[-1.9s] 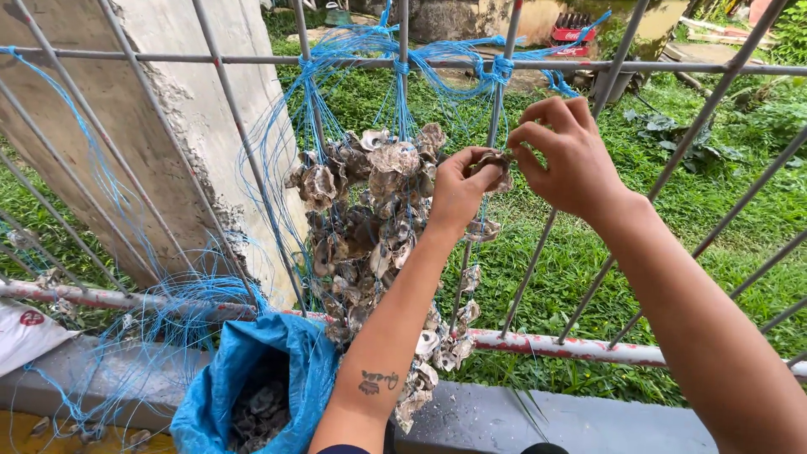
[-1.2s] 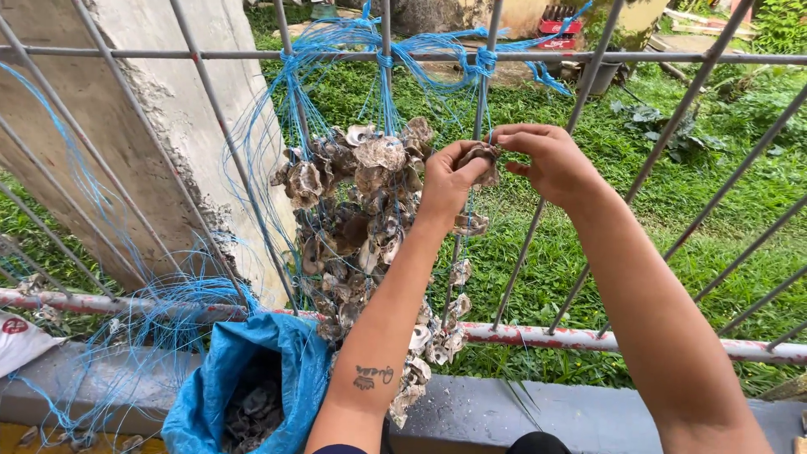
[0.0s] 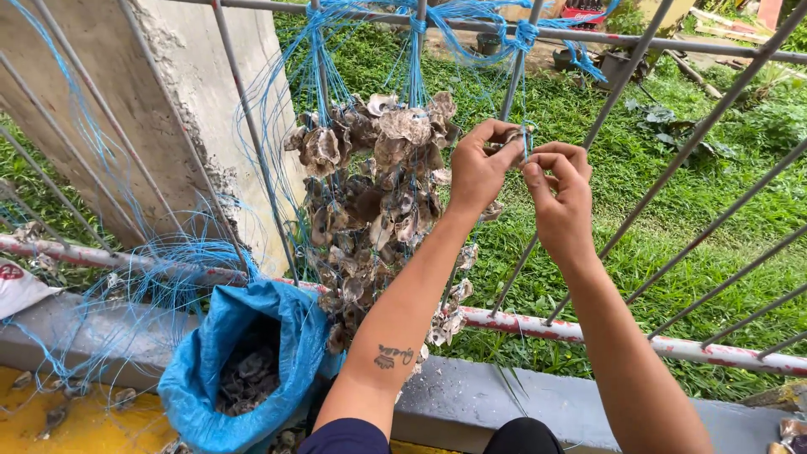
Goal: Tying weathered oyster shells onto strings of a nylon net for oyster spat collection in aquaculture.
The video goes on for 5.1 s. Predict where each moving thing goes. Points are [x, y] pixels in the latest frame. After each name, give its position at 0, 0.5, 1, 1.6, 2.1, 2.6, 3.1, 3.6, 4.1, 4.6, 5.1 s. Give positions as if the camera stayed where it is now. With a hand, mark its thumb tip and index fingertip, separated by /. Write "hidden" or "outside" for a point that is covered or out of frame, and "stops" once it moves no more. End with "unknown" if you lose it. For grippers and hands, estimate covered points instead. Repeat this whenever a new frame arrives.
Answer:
brown ridged oyster shell: [516, 139] [511, 139] [513, 145] [510, 145] [508, 144] [510, 148] [510, 152] [504, 154] [518, 158] stops
blue nylon string: [526, 149] [519, 164] [514, 197] [510, 189] [516, 145] [514, 169] [511, 174] [503, 180] [514, 217] [519, 246] [499, 261]
left hand: [519, 140]/[518, 133] [516, 140]/[516, 137] [513, 145]/[511, 143] [515, 146]/[514, 144] [511, 142]/[511, 141] [512, 146]/[512, 140] [509, 149]/[511, 143] [502, 155]/[500, 158] [516, 227]/[497, 201] [527, 291]/[521, 285] [508, 298]/[507, 293]
right hand: [528, 166]/[525, 168] [524, 185]/[516, 187] [514, 241]/[498, 227] [528, 223]/[516, 216] [522, 158]/[516, 158] [517, 189]/[513, 185] [511, 199]/[509, 197] [509, 199]/[500, 198] [507, 240]/[501, 244] [511, 319]/[500, 310] [585, 303]/[558, 302]

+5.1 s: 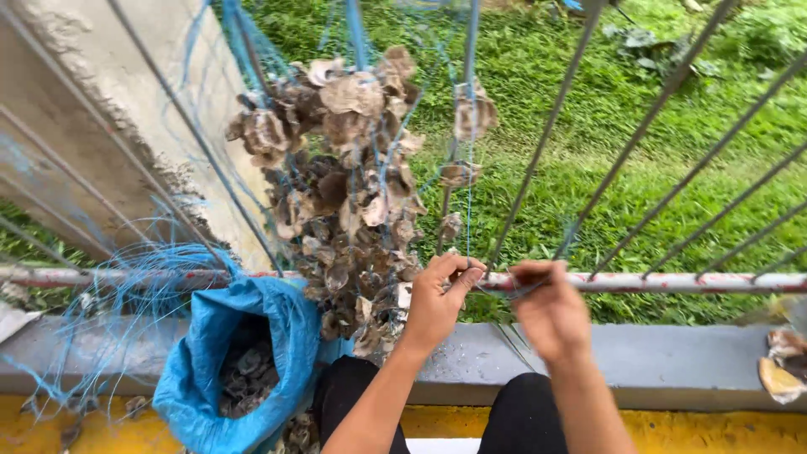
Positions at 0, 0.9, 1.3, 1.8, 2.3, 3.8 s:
blue nylon string: [469, 233] [509, 236] [484, 212] [513, 231] [586, 213] [495, 218]
left hand: [481, 271]/[480, 267] [242, 356]/[247, 349] [266, 348]/[263, 343] [285, 317]/[272, 308] [277, 335]/[264, 316] [323, 313]/[323, 308]
right hand: [563, 263]/[536, 266] [579, 302]/[572, 301] [550, 324]/[544, 324] [548, 345]/[543, 338] [559, 346]/[552, 338] [557, 337]/[551, 331]

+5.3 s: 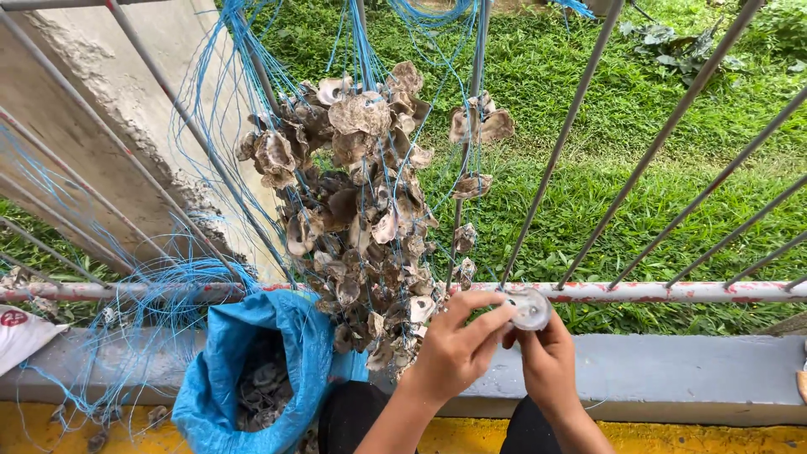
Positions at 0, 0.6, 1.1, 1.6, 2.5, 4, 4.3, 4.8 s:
dark round oyster shell: [528, 309] [515, 302] [503, 317] [517, 312] [495, 263] [484, 203] [492, 202] [479, 215]
blue nylon string: [485, 240] [479, 246] [485, 287] [523, 309] [541, 307] [494, 249] [501, 245] [500, 199]
left hand: [499, 325]/[512, 310] [489, 293]/[488, 294] [490, 303]/[486, 291] [507, 313]/[503, 304] [482, 261]/[478, 256] [479, 199]/[472, 185] [485, 201]/[482, 180] [482, 211]/[484, 207]
right hand: [517, 319]/[513, 303] [527, 310]/[510, 290] [506, 317]/[496, 314] [553, 303]/[541, 294] [526, 331]/[527, 301] [519, 270]/[519, 259] [518, 269]/[520, 259] [521, 203]/[521, 192]

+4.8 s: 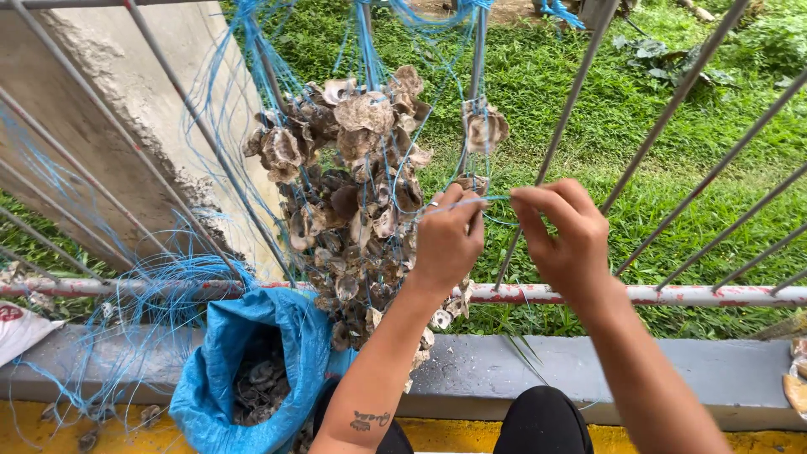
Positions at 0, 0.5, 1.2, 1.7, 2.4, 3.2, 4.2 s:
dark round oyster shell: [475, 214] [482, 212] [491, 207] [478, 208] [493, 194] [495, 199] [487, 218]
blue nylon string: [496, 198] [483, 184] [493, 169] [494, 185] [489, 226] [489, 240] [482, 260]
left hand: [479, 211]/[481, 207] [481, 206]/[486, 196] [486, 199]/[486, 191] [486, 203]/[485, 193] [490, 190]/[487, 184] [488, 193]/[484, 188] [479, 212]/[477, 204]
right hand: [515, 202]/[516, 191] [504, 178]/[493, 173] [496, 187]/[491, 177] [499, 206]/[503, 197] [491, 268]/[492, 260] [491, 304]/[485, 301] [481, 332]/[479, 323]

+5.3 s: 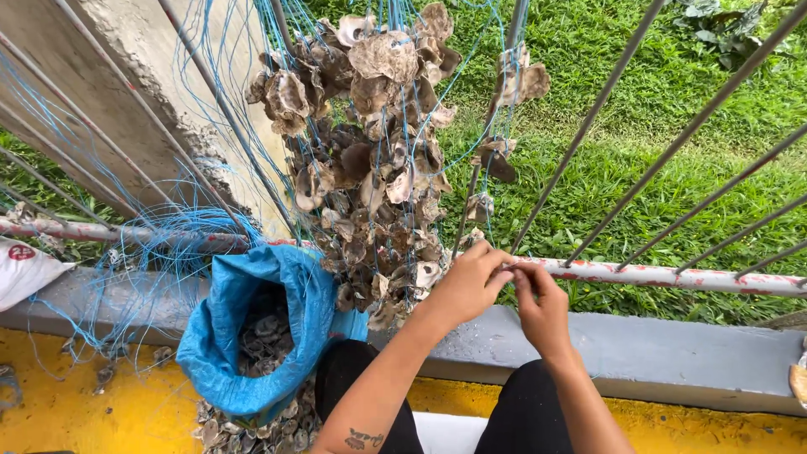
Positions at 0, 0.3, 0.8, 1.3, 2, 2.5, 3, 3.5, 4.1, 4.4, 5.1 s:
whitish oyster shell: hidden hidden hidden hidden hidden hidden hidden [256, 310] [426, 270] [451, 280] [493, 336]
blue nylon string: [492, 221] [529, 269] [536, 273] [494, 277] [488, 278] [516, 272] [513, 300] [501, 280] [479, 283] [494, 288] [469, 299]
left hand: [510, 275]/[510, 262] [500, 255]/[498, 248] [471, 255]/[471, 251] [296, 307]/[301, 306] [293, 300]/[286, 298] [299, 279]/[292, 281] [280, 296]/[275, 301] [259, 326]/[253, 320] [423, 290]/[417, 275] [449, 301]/[443, 290] [461, 334]/[474, 331]
right hand: [517, 274]/[515, 268] [486, 312]/[483, 300] [713, 289]/[696, 283] [635, 306]/[627, 312] [601, 314]/[595, 319] [593, 313]/[584, 316] [595, 326]/[585, 329] [568, 333]/[562, 329] [522, 330]/[518, 324] [518, 325]/[513, 318] [535, 327]/[522, 309]

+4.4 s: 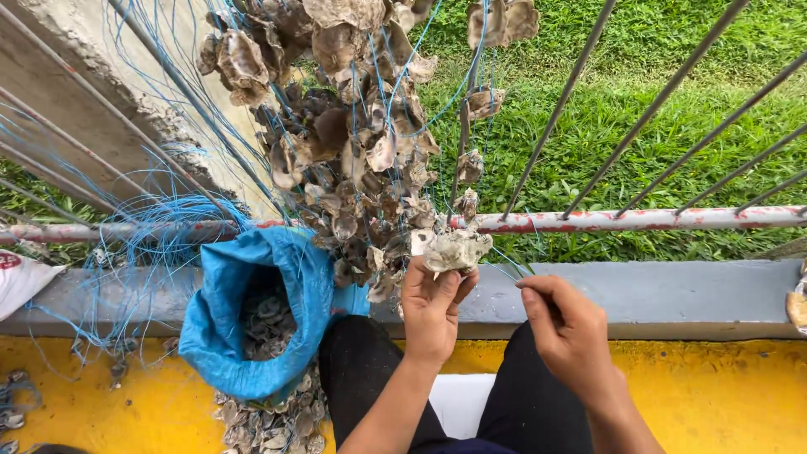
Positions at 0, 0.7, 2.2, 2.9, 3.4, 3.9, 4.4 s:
whitish oyster shell: [454, 252] [503, 305] [470, 231] [472, 183] [486, 197] [490, 205] [474, 209]
blue nylon string: [501, 256] [475, 269] [555, 239] [566, 241] [500, 232] [492, 174] [468, 166]
left hand: [454, 273]/[447, 264] [470, 307]/[483, 303] [480, 224]/[474, 210] [485, 182]/[471, 167] [500, 198]/[485, 182] [506, 209]/[493, 185] [485, 211]/[473, 188]
right hand: [528, 292]/[523, 285] [545, 291]/[530, 274] [723, 262]/[711, 261] [714, 266]/[722, 244] [517, 206]/[513, 197] [504, 193]/[501, 180] [496, 196]/[469, 175]

